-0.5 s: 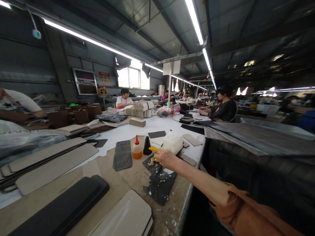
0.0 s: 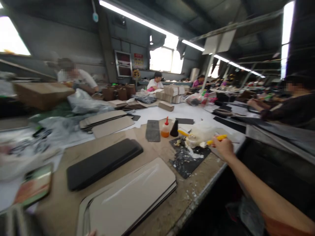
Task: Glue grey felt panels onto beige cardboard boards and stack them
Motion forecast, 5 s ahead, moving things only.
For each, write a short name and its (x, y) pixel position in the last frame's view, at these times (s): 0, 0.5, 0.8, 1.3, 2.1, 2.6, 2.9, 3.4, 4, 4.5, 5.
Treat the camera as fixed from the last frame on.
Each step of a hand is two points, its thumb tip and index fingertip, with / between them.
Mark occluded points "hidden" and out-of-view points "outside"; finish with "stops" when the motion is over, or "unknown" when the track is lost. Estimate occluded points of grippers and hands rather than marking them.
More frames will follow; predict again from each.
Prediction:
yellow-handled glue brush: (215, 140) (158, 174) (112, 198) (154, 166) (100, 231) (131, 224) (135, 219) (175, 169) (132, 211) outside (156, 202)
right hand: (212, 136)/(211, 141) (154, 172)/(157, 169) (107, 195)/(115, 193) (151, 163)/(155, 162) (98, 231)/(95, 233) (127, 225)/(129, 221) (133, 221)/(134, 217) (172, 168)/(173, 167) (132, 215)/(122, 216) outside (156, 201)/(154, 197)

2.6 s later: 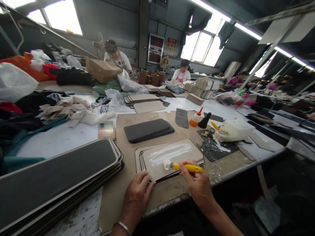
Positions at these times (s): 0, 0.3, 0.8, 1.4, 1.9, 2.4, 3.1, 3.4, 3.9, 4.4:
yellow-handled glue brush: (183, 167) (183, 167) (212, 149) (182, 161) (169, 185) (197, 163) (211, 148) (204, 148) (164, 158) (204, 158)
right hand: (182, 166)/(180, 166) (183, 167)/(181, 166) (211, 147)/(210, 147) (181, 164)/(176, 161) (169, 186)/(162, 186) (197, 162)/(194, 161) (209, 147)/(207, 147) (203, 147)/(200, 146) (163, 159)/(158, 158) (202, 160)/(200, 157)

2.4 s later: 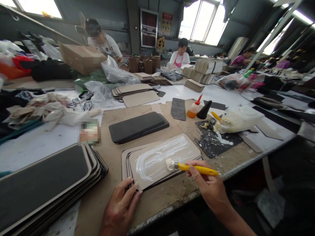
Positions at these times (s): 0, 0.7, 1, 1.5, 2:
yellow-handled glue brush: (192, 168) (210, 146) (201, 147) (150, 165) (201, 160)
right hand: (192, 167)/(189, 165) (208, 145)/(206, 144) (200, 146)/(197, 144) (149, 166)/(143, 166) (199, 162)/(196, 158)

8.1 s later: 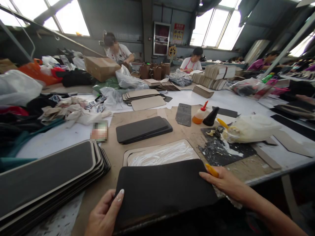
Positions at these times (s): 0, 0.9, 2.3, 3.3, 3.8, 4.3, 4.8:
yellow-handled glue brush: (213, 172) (195, 149) (193, 147) (194, 149) (194, 147) (194, 147) (200, 151)
grey felt panel: (165, 191) (165, 161) (161, 166) (161, 165) (155, 169) (157, 168) (160, 164)
beige cardboard board: (162, 155) (162, 155) (164, 161) (156, 164) (153, 166) (155, 164) (153, 164)
left hand: (126, 191)/(125, 194) (132, 169)/(129, 179) (137, 174)/(128, 185) (125, 170)/(121, 178) (126, 171)/(121, 179) (127, 169)/(122, 178) (119, 170)/(121, 179)
right hand: (199, 172)/(203, 181) (190, 150)/(193, 153) (189, 147)/(193, 150) (187, 148)/(188, 152) (187, 152)/(192, 155) (187, 151)/(191, 154) (185, 149)/(193, 154)

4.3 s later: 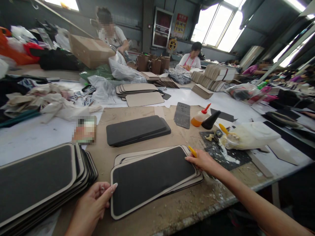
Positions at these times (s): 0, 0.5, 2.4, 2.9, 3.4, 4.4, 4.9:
yellow-handled glue brush: (194, 153) (201, 160) hidden (206, 167) (139, 165) (79, 157) (117, 145)
grey felt panel: (153, 178) (159, 174) (155, 176) (136, 187) (33, 200) outside outside
beige cardboard board: (154, 180) (158, 177) (154, 182) (135, 193) (26, 209) outside outside
left hand: (117, 183)/(111, 190) (108, 185)/(109, 194) (81, 210)/(83, 210) (53, 232)/(68, 214) unknown

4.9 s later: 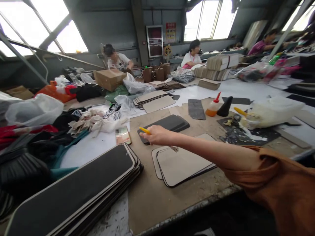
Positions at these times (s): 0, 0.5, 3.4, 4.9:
yellow-handled glue brush: (157, 137) (186, 135) (229, 136) (209, 166)
beige cardboard board: (187, 161) (187, 161) (196, 155) (192, 157)
right hand: (138, 136)/(147, 142) (181, 123)/(182, 135) (217, 138)/(217, 138) (209, 166)/(206, 166)

